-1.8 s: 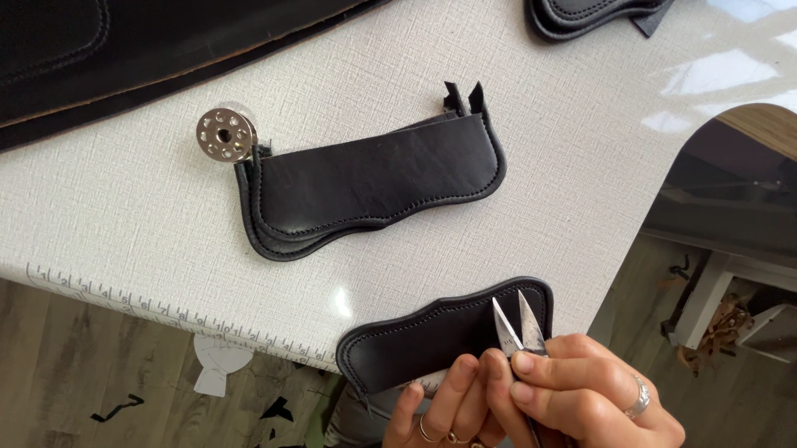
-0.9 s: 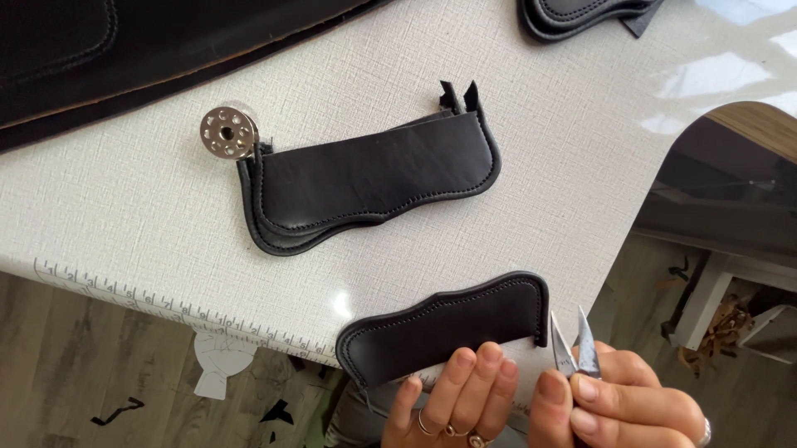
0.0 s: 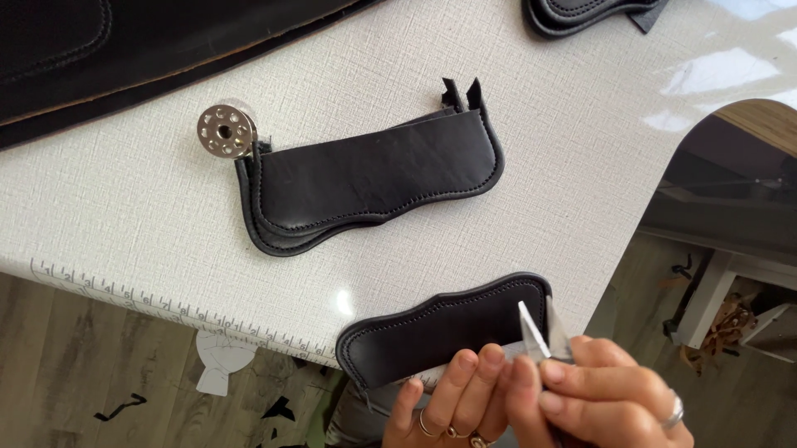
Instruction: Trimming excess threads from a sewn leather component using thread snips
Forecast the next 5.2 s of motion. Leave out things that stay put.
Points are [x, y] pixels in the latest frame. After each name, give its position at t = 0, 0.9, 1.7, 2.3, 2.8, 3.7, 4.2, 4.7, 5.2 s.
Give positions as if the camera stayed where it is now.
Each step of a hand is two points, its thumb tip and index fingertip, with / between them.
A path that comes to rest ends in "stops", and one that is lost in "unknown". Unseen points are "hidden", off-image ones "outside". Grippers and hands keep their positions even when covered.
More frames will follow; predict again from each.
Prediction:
metal thread snips: [552, 362] [483, 366] [471, 368] [470, 369] [468, 367] [462, 369] [458, 365] [475, 368] [471, 362]
left hand: [514, 377]/[509, 368] [504, 390]/[497, 376] [501, 407]/[494, 386] [504, 402]/[496, 387] [508, 392]/[492, 381] [507, 374]/[487, 384] [501, 387]/[485, 388] [509, 391]/[489, 375] [508, 395]/[494, 378]
right hand: [521, 353]/[544, 411] [465, 436]/[466, 410] [452, 419]/[455, 407] [437, 415]/[448, 407] [438, 407]/[454, 408] [421, 405]/[444, 407] [424, 404]/[447, 403] [434, 391]/[461, 409] [435, 389]/[463, 399]

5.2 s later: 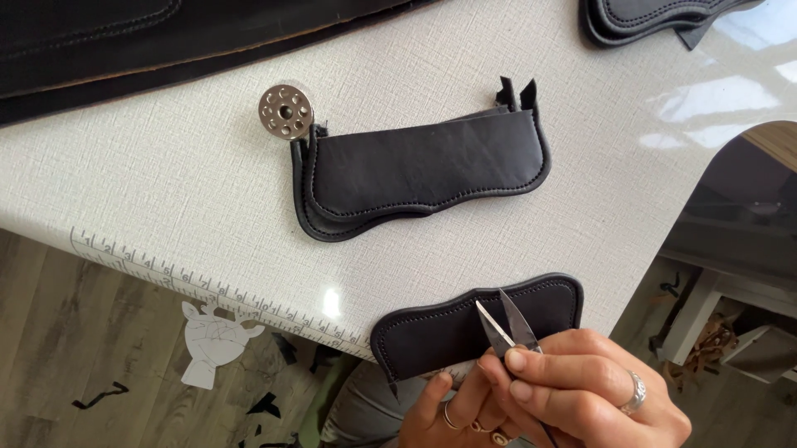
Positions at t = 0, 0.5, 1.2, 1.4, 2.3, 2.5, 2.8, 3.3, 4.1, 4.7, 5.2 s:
metal thread snips: [518, 352] [529, 348] [636, 196] [606, 194] stops
stitched black leather flap: [476, 326] [475, 323] [525, 377] [496, 337] [470, 376] [461, 382] [462, 381] [466, 374] outside outside outside
left hand: [533, 392]/[522, 374] [529, 401]/[530, 369] [481, 447]/[445, 397] [451, 365]/[450, 313] [370, 413]/[390, 373] [342, 429]/[377, 397] [341, 428]/[378, 411] [348, 432]/[391, 410] [377, 404]/[406, 363] [396, 398]/[409, 369] [425, 151]/[430, 51]
right hand: [480, 378]/[509, 389] [489, 380]/[525, 390] [597, 218]/[619, 209] [649, 280]/[645, 221] [579, 389]/[564, 333] [572, 394]/[556, 331] [571, 391]/[556, 329] [566, 376]/[555, 317] outside [674, 265]/[686, 248] [608, 364]/[604, 351]

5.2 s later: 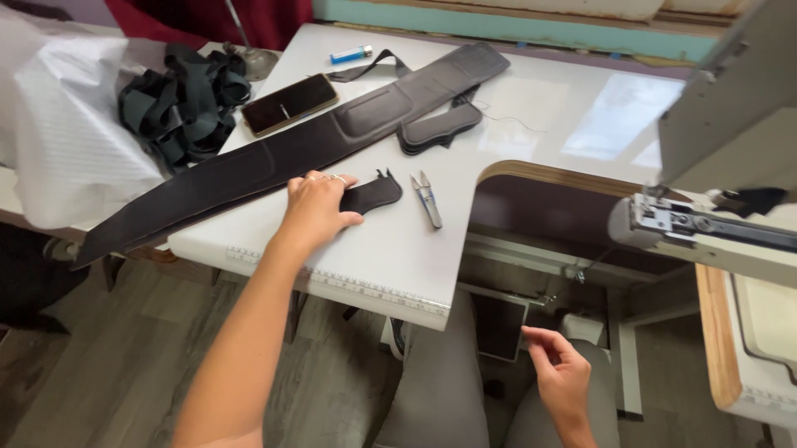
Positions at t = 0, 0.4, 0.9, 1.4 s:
left hand: [361, 220]/[355, 182] [363, 219]/[355, 183] [579, 227]/[577, 209] [578, 194]/[570, 187]
right hand: [530, 340]/[523, 331] [544, 355]/[536, 346] [557, 377]/[549, 369] outside

